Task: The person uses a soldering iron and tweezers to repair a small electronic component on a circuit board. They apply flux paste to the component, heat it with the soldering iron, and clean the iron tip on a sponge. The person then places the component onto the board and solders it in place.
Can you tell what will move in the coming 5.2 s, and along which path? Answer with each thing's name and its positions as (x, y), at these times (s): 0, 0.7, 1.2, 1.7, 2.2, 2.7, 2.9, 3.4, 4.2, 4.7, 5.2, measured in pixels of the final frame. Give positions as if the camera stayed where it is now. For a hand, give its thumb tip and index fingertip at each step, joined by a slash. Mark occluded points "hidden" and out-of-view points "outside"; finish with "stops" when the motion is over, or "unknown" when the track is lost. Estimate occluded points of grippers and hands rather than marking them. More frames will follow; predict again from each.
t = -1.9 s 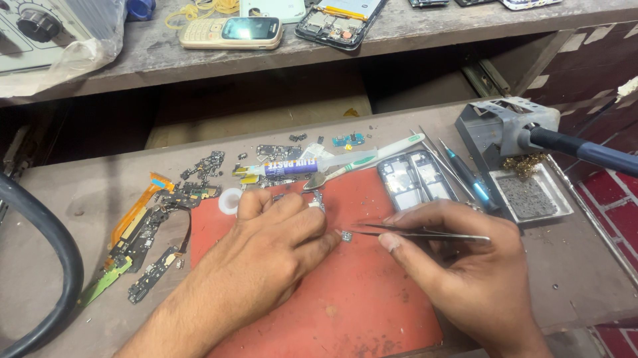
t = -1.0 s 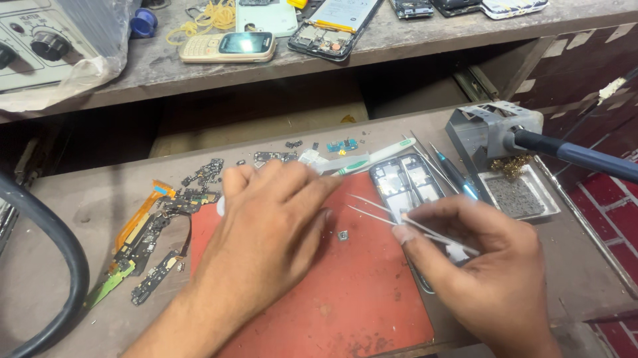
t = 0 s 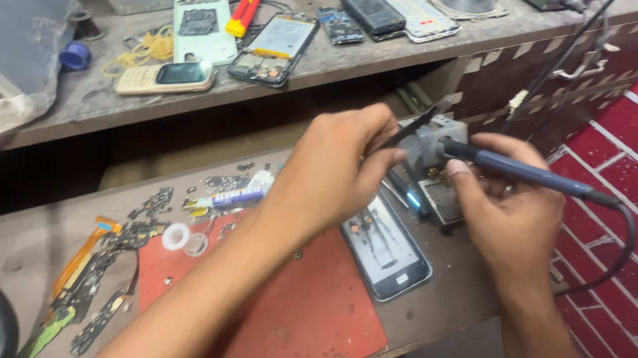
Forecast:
metal tweezers: (404, 132) (458, 114) (460, 117) (458, 115) (460, 116) (457, 114) stops
blue-handled soldering iron: (503, 166) (588, 209) (530, 202) (548, 190) (553, 212) (534, 200) (534, 202) (536, 199) (532, 204) (559, 201) (535, 198)
left hand: (399, 156)/(384, 143) (442, 132)/(433, 119) (439, 135)/(440, 112) (437, 135)/(440, 112) (436, 134)/(439, 111) (434, 134)/(436, 115) (438, 133)/(433, 117) stops
right hand: (457, 168)/(476, 145) (552, 190)/(551, 190) (478, 175)/(485, 159) (485, 167)/(479, 163) (493, 184)/(489, 176) (474, 175)/(476, 161) (475, 177)/(473, 170) (477, 172)/(480, 159) (476, 173)/(478, 165) (496, 170)/(488, 171) (479, 169)/(481, 159)

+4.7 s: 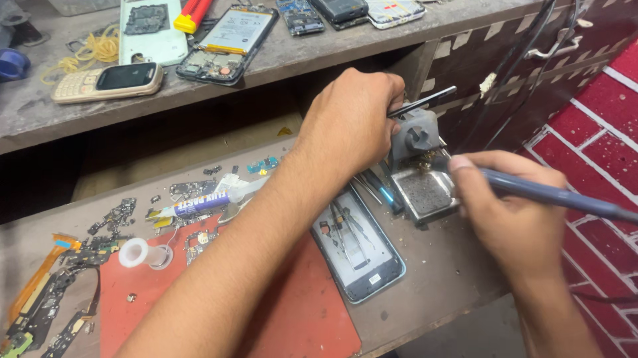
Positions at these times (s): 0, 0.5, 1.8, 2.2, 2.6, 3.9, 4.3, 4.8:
metal tweezers: (413, 105) (413, 106) (414, 107) (413, 106) (413, 106) (109, 189) (121, 252) (108, 249)
blue-handled soldering iron: (523, 188) (499, 187) (500, 196) (503, 192) (503, 193) (388, 199) (349, 202) (349, 200)
white solder wire spool: (145, 255) (145, 255) (145, 255) (145, 255) (145, 255) (145, 255) (142, 267) (162, 239)
left hand: (392, 126)/(388, 110) (394, 128)/(389, 109) (396, 128)/(393, 107) (393, 129)/(391, 109) (393, 129)/(392, 107) (118, 212)/(120, 209) (133, 282)/(113, 261) (145, 259)/(159, 227)
right hand: (458, 161)/(452, 161) (440, 161)/(443, 150) (440, 164)/(444, 164) (443, 164)/(443, 162) (437, 165)/(437, 166) (339, 201)/(325, 199) (310, 200)/(303, 208) (320, 200)/(310, 209)

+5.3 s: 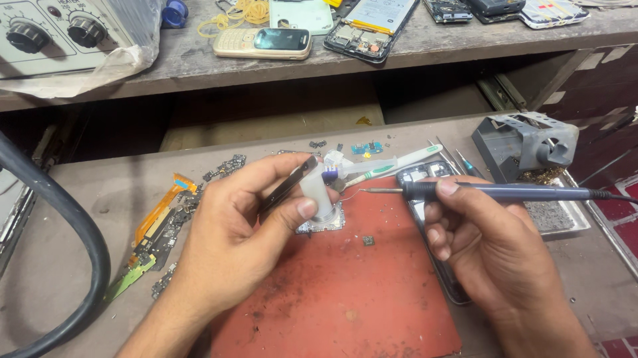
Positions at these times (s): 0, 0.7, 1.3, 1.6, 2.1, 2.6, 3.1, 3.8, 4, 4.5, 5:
metal tweezers: (282, 189) (286, 191) (285, 191) (285, 191) (274, 182) (232, 191) (286, 192) (322, 207) (324, 208) (320, 209) (318, 210)
blue-handled soldering iron: (486, 192) (485, 194) (483, 194) (483, 194) (484, 193) (486, 193) (507, 197) (522, 246) (519, 246) (514, 245) (507, 255)
white solder wire spool: (318, 194) (318, 196) (316, 196) (316, 196) (302, 189) (243, 195) stops
left hand: (312, 203)/(321, 164) (311, 207)/(320, 172) (311, 207)/(318, 171) (310, 207)/(319, 173) (296, 198)/(301, 161) (241, 204)/(236, 175) (282, 208)/(283, 172) (335, 222)/(336, 204) (335, 226)/(336, 207) stops
right hand: (452, 186)/(439, 196) (451, 187)/(439, 197) (446, 189)/(436, 197) (447, 189)/(433, 196) (448, 187)/(437, 197) (451, 187)/(434, 195) (468, 195)/(445, 192) (451, 245)/(438, 222) (451, 243)/(439, 221) (449, 242)/(437, 223) (441, 256)/(432, 234)

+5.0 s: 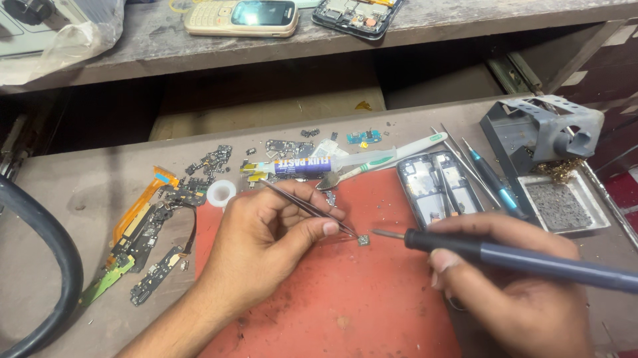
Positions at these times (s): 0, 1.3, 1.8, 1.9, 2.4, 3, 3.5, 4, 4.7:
blue-handled soldering iron: (518, 260) (503, 276) stops
right hand: (444, 260)/(434, 234) (430, 272)/(421, 245) (430, 274)/(422, 247) (431, 275)/(422, 248) (429, 273)/(423, 246) (430, 271)/(422, 244) (427, 273)/(419, 246) stops

